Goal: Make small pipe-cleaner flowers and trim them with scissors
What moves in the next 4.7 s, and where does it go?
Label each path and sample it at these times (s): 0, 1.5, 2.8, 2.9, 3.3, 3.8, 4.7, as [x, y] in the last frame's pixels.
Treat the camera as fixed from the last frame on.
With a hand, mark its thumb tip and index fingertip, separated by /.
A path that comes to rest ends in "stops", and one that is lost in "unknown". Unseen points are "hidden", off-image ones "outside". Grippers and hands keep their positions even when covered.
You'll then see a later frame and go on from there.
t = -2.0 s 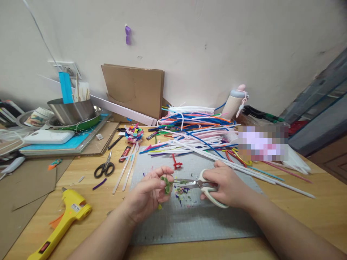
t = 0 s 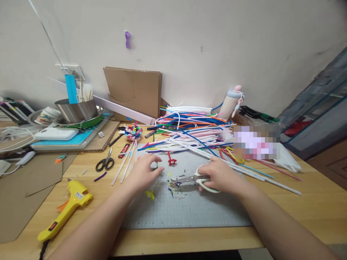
white-handled scissors: [195, 178] [190, 173] stops
red pipe-cleaner flower: [172, 160] [162, 171] [161, 170] stops
right hand: [198, 188]/[204, 182] [194, 178]/[196, 174] [190, 183]/[197, 175] [190, 183]/[197, 175] [190, 184]/[201, 180] [190, 183]/[199, 179] [191, 184]/[202, 182]

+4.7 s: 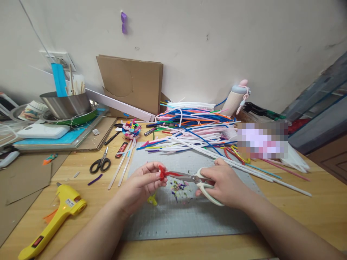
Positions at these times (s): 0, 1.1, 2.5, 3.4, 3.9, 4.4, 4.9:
right hand: [197, 188]/[210, 186] [197, 191]/[210, 188] [202, 179]/[209, 178] [202, 178]/[207, 179] [199, 182]/[204, 176] [201, 180]/[207, 179] [197, 183]/[209, 183]

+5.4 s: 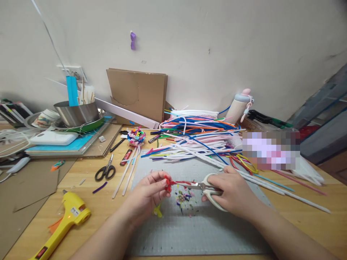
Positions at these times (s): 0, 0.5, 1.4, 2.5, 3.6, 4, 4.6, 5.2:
white-handled scissors: [202, 186] [201, 189] [201, 189] [207, 181] [204, 183] [204, 185] [206, 180] [205, 181]
right hand: [203, 196]/[215, 193] [201, 200]/[212, 194] [205, 194]/[213, 193] [208, 185]/[220, 190] [207, 186]/[215, 187] [207, 192]/[214, 190] [207, 188]/[214, 184] [206, 188]/[213, 185]

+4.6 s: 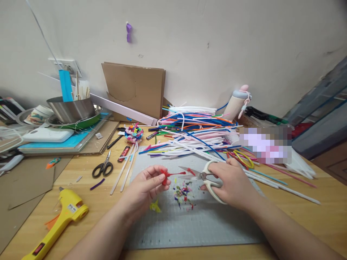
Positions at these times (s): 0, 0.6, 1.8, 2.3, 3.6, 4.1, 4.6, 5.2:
white-handled scissors: [203, 176] [202, 177] [201, 179] [200, 181] stops
right hand: [205, 183]/[211, 179] [203, 183]/[210, 180] [205, 185]/[212, 184] [205, 184]/[211, 184] [202, 187]/[213, 188] [200, 190]/[209, 185] [205, 186]/[209, 185] [203, 186]/[209, 185]

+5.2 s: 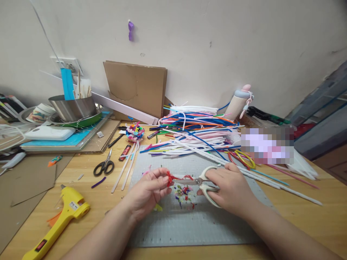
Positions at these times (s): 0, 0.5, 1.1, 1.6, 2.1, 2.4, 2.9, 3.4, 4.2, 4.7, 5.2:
white-handled scissors: [200, 181] [200, 181] [201, 182] [205, 173] [201, 176] [202, 176] [202, 176] [204, 171] [202, 176] stops
red pipe-cleaner flower: [170, 178] [170, 179] [170, 180] [170, 177] [166, 174] [166, 174] [165, 174] [165, 173] [166, 175] stops
left hand: [171, 178]/[169, 172] [171, 179]/[169, 173] [171, 179]/[170, 172] [170, 175]/[170, 172] [166, 173]/[168, 168] [166, 173]/[168, 168] [165, 172]/[166, 168] [163, 170]/[167, 171] [167, 171]/[170, 175] [169, 173]/[172, 176] [170, 174]/[172, 176]
right hand: [204, 185]/[210, 185] [206, 185]/[211, 186] [208, 183]/[215, 188] [208, 177]/[217, 182] [206, 181]/[213, 181] [206, 181]/[214, 182] [206, 181]/[213, 181] [207, 177]/[215, 178] [206, 181]/[213, 182] [205, 183]/[212, 182] [204, 183]/[214, 185]

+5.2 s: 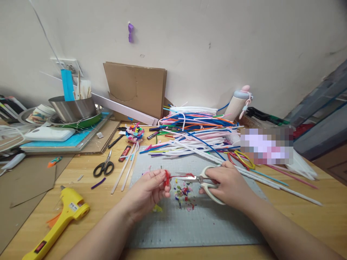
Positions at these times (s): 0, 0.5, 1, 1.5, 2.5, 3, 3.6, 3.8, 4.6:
white-handled scissors: [200, 179] [200, 179] [200, 179] [202, 178] [201, 181] [201, 183] [206, 170] [205, 172] [203, 176]
red pipe-cleaner flower: [168, 178] [167, 176] [168, 179] [167, 180] [168, 182] [168, 181] [165, 176] [165, 175] [163, 172]
left hand: [170, 174]/[172, 177] [168, 174]/[169, 174] [169, 174]/[172, 176] [169, 174]/[172, 176] [171, 176]/[173, 177] [170, 175]/[173, 176] [167, 173]/[168, 172] [166, 173]/[168, 170] [161, 170]/[165, 166]
right hand: [204, 184]/[213, 186] [203, 185]/[214, 186] [204, 186]/[212, 184] [205, 185]/[213, 183] [203, 188]/[213, 187] [202, 189]/[213, 189] [206, 177]/[214, 176] [206, 180]/[213, 178] [205, 184]/[212, 183]

